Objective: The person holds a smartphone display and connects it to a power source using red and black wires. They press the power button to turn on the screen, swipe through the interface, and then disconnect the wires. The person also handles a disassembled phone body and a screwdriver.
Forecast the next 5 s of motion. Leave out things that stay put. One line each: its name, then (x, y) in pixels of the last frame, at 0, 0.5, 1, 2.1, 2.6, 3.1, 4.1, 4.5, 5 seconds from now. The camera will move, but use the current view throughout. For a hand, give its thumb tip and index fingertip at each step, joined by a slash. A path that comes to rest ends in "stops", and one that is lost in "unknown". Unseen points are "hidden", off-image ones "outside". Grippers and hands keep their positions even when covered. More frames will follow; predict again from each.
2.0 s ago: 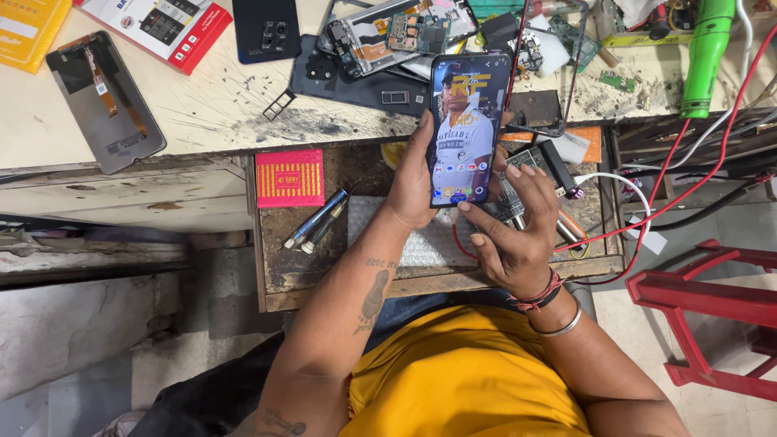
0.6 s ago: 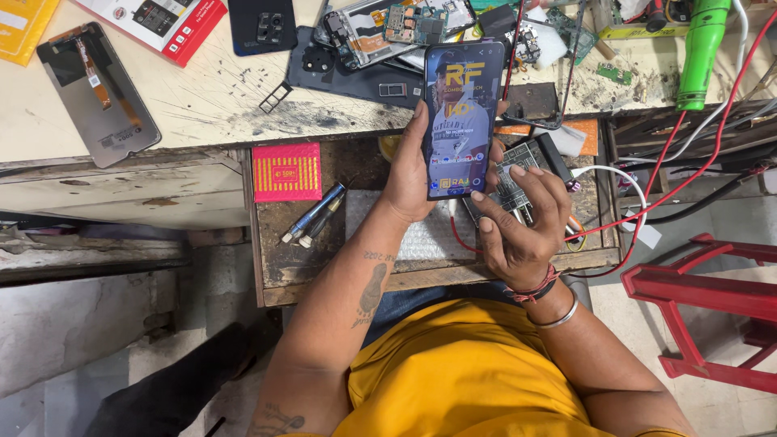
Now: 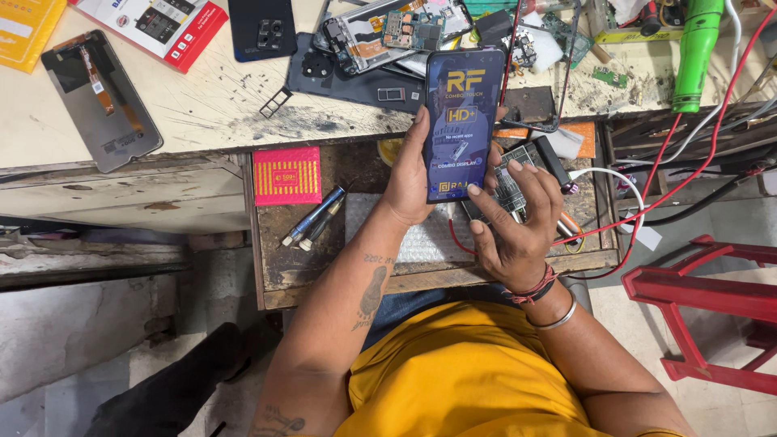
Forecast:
smartphone with RF display film: (463, 125) (466, 120) (461, 124) (479, 114) (480, 110) (466, 128) (465, 120) (465, 123) (471, 134)
left hand: (416, 107)/(495, 109) (425, 94)/(490, 102) (418, 108)/(483, 109) (434, 106)/(504, 104) (438, 102)/(508, 105) (420, 110)/(496, 120) (420, 100)/(501, 105) (421, 105)/(502, 111) (426, 115)/(504, 126)
right hand: (471, 218)/(473, 190) (483, 210)/(488, 174) (565, 229)/(499, 179) (478, 225)/(481, 195) (483, 221)/(487, 192) (463, 232)/(463, 208) (466, 215)/(465, 193) (486, 217)/(486, 195) (515, 213)/(519, 189)

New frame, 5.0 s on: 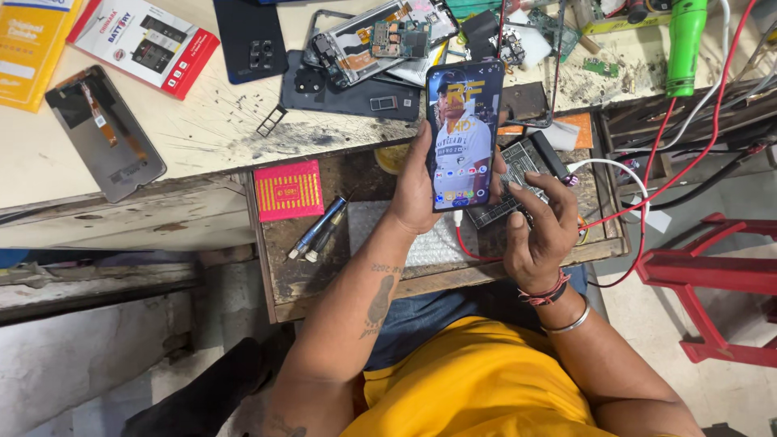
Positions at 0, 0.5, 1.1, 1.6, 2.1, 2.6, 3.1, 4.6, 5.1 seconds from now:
smartphone with RF display film: (464, 136) (454, 140) (440, 157) (438, 170) (442, 169) (448, 168) (450, 167) (476, 156) (427, 153)
red charging cable: (482, 259) (482, 259) (482, 259) (482, 259) (482, 259) (482, 259) (482, 259) (607, 228) (588, 241)
left hand: (418, 121)/(496, 125) (406, 125)/(483, 140) (394, 131)/(483, 155) (389, 138)/(479, 173) (396, 136)/(481, 168) (401, 137)/(486, 166) (404, 136)/(488, 160) (500, 170)/(461, 98) (455, 155)/(434, 93)
right hand: (515, 210)/(517, 185) (534, 190)/(524, 171) (503, 171)/(482, 170) (483, 190)/(465, 183) (484, 186)/(468, 182) (495, 184)/(476, 175) (498, 183)/(479, 174) (491, 199)/(509, 189) (489, 214)/(483, 209)

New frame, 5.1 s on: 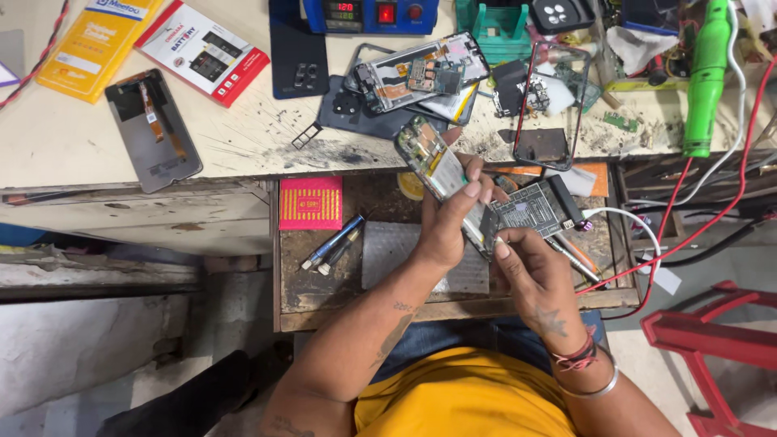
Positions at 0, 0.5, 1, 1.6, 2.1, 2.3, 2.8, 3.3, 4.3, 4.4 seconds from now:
smartphone with RF display film: (447, 182) (418, 181) (395, 176) (426, 184) (429, 182) (429, 181) (435, 184) (445, 187) (460, 186) (462, 187)
red charging cable: (595, 285) (581, 282) (475, 269) (525, 293) stops
red and black phone rim frame: (552, 106) (552, 106) (552, 106) (552, 106) (552, 106) (552, 106) (552, 106) (555, 107) (576, 98) (572, 105)
left hand: (473, 187)/(459, 128) (432, 181)/(428, 127) (402, 178)/(400, 118) (442, 191)/(436, 133) (443, 185)/(436, 128) (445, 185)/(436, 129) (446, 187)/(449, 127) (442, 180)/(463, 125) (445, 169)/(486, 128) (450, 169)/(488, 130)
right hand: (499, 248)/(493, 243) (495, 249)/(496, 247) (472, 256)/(476, 228) unknown

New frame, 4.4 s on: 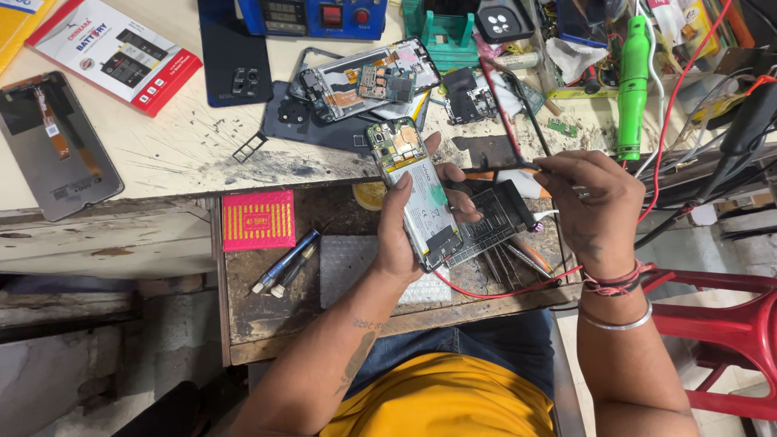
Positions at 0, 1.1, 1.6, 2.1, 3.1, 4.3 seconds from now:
smartphone with RF display film: (415, 194) (423, 193) (453, 199) (470, 212) (471, 217) (450, 199)
red and black phone rim frame: (515, 112) (504, 162) (497, 151) (502, 137) (525, 137) (549, 173)
black and silver motherboard cover: (471, 96) (462, 79) (468, 69) (488, 60) (465, 69) (465, 69)
left hand: (402, 177)/(437, 136) (416, 178)/(444, 138) (456, 191)/(475, 155) (476, 205)/(500, 173) (474, 218)/(505, 168) (451, 193)/(479, 155)
right hand: (542, 176)/(545, 161) (478, 105)/(467, 86) (489, 99)/(472, 87) (507, 71)/(506, 41) (545, 196)/(546, 178) (584, 239)/(564, 222)

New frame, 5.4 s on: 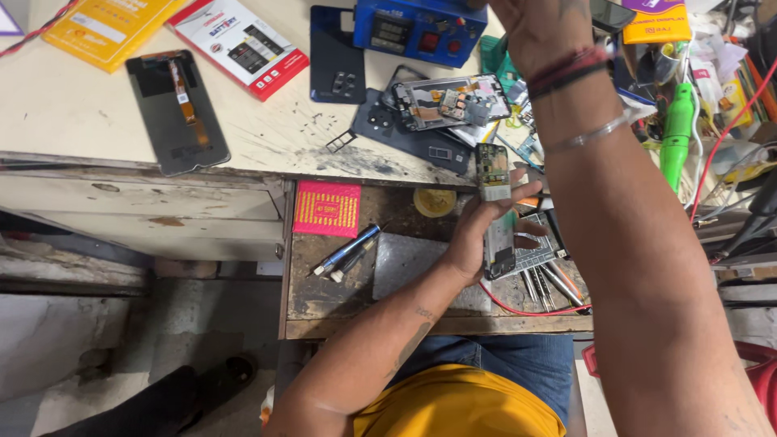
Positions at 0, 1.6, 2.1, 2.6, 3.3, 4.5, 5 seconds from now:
smartphone with RF display film: (495, 209) (504, 214) (505, 217) (496, 216) (505, 235) (507, 244) (517, 241)
yellow-green rubber band: (517, 118) (517, 118) (517, 118) (517, 118) (517, 118) (509, 130) (554, 181)
left hand: (502, 200)/(521, 172) (509, 200)/(529, 176) (511, 202)/(531, 177) (499, 209)/(524, 178) (532, 261)/(498, 196) (510, 236)/(519, 226) (519, 230)/(527, 205)

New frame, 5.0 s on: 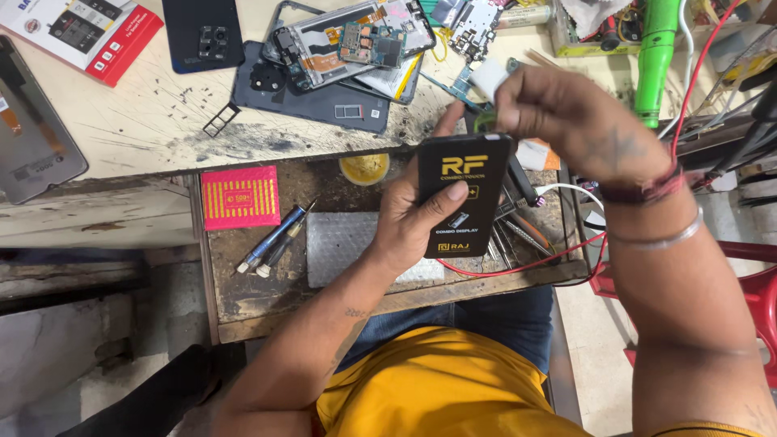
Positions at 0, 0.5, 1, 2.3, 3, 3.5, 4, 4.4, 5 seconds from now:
smartphone with RF display film: (463, 197) (481, 232) (479, 224) (484, 210) (502, 241) (479, 214) (518, 207) (520, 212) (508, 215)
yellow-green rubber band: (486, 123) (536, 158) (586, 193) (560, 185) (521, 235) (493, 178) (460, 179) (462, 211) (465, 261)
left hand: (462, 185)/(471, 151) (479, 221)/(495, 207) (485, 220)/(496, 199) (484, 219)/(487, 194) (507, 265)/(510, 235) (482, 208)/(484, 183) (477, 208)/(413, 126) (514, 232)/(508, 187) (497, 214)/(497, 194)
right hand: (506, 110)/(510, 111) (517, 174)/(514, 155) (560, 215)/(561, 158) (664, 172)/(672, 137) (528, 256)/(504, 211) (516, 231)/(514, 199) (540, 230)/(555, 213) (526, 219)/(537, 182) (445, 58)/(457, 48)

